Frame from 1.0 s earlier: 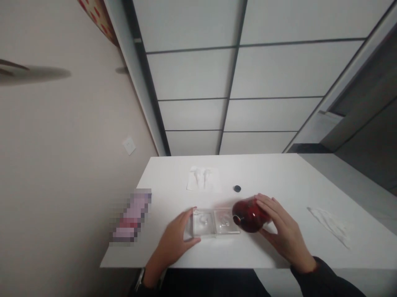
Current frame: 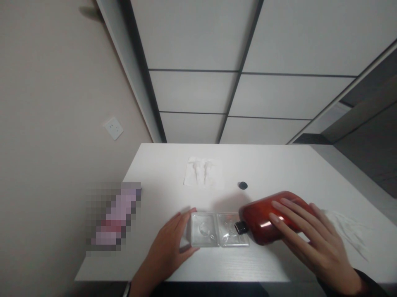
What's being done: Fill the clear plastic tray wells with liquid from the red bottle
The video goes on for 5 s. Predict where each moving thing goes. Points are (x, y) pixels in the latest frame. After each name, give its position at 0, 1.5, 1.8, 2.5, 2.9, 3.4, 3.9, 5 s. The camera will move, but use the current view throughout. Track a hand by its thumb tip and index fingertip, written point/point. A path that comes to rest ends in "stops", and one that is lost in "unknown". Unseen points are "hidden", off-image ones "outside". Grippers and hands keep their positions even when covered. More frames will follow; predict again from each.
red bottle: (273, 219) (277, 216) (276, 216) (253, 205) (228, 198) (223, 197) stops
right hand: (288, 224)/(268, 218) (292, 228)/(264, 220) (293, 227)/(265, 220) (258, 205)/(258, 190) (239, 195)/(226, 187) (236, 193)/(217, 194) (235, 194)/(215, 198) (239, 197)/(212, 205)

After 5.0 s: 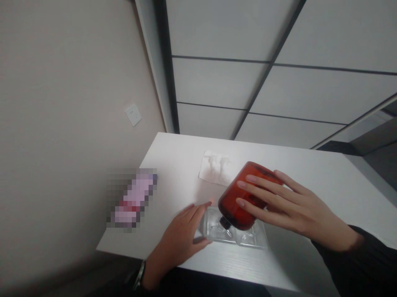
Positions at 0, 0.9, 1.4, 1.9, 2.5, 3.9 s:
red bottle: (247, 196) (249, 201) (255, 207) (255, 208) (299, 216) (266, 207)
left hand: (206, 239)/(213, 206) (208, 237)/(212, 205) (205, 236)/(212, 206) (206, 236)/(212, 206) (199, 241)/(206, 202) (225, 209)/(234, 180)
right hand: (266, 197)/(235, 202) (268, 215)/(226, 218) (263, 240)/(219, 231) (269, 235)/(221, 229) (283, 223)/(298, 208) (264, 223)/(269, 197)

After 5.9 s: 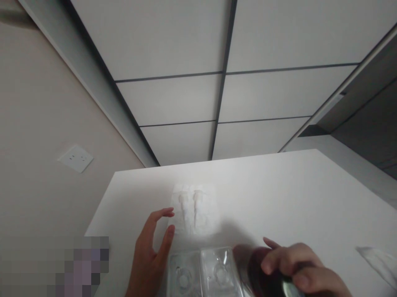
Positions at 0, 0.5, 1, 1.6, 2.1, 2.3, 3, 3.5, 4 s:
red bottle: hidden (273, 275) (278, 275) (284, 291) (283, 293) (283, 289) (281, 283) stops
black bottle cap: hidden (292, 288) (295, 288) outside outside (300, 295) (297, 284) (295, 280) (296, 283)
white pump dispenser head: (184, 205) (184, 205) (184, 205) (167, 217) (172, 290) (167, 293) (180, 281) (178, 282) (182, 279)
left hand: (171, 223)/(170, 215) (172, 223)/(171, 214) (181, 205)/(178, 194) (166, 225)/(167, 203) outside/(171, 276) outside/(169, 277) (181, 290)/(181, 259) outside/(180, 270) outside/(177, 270)

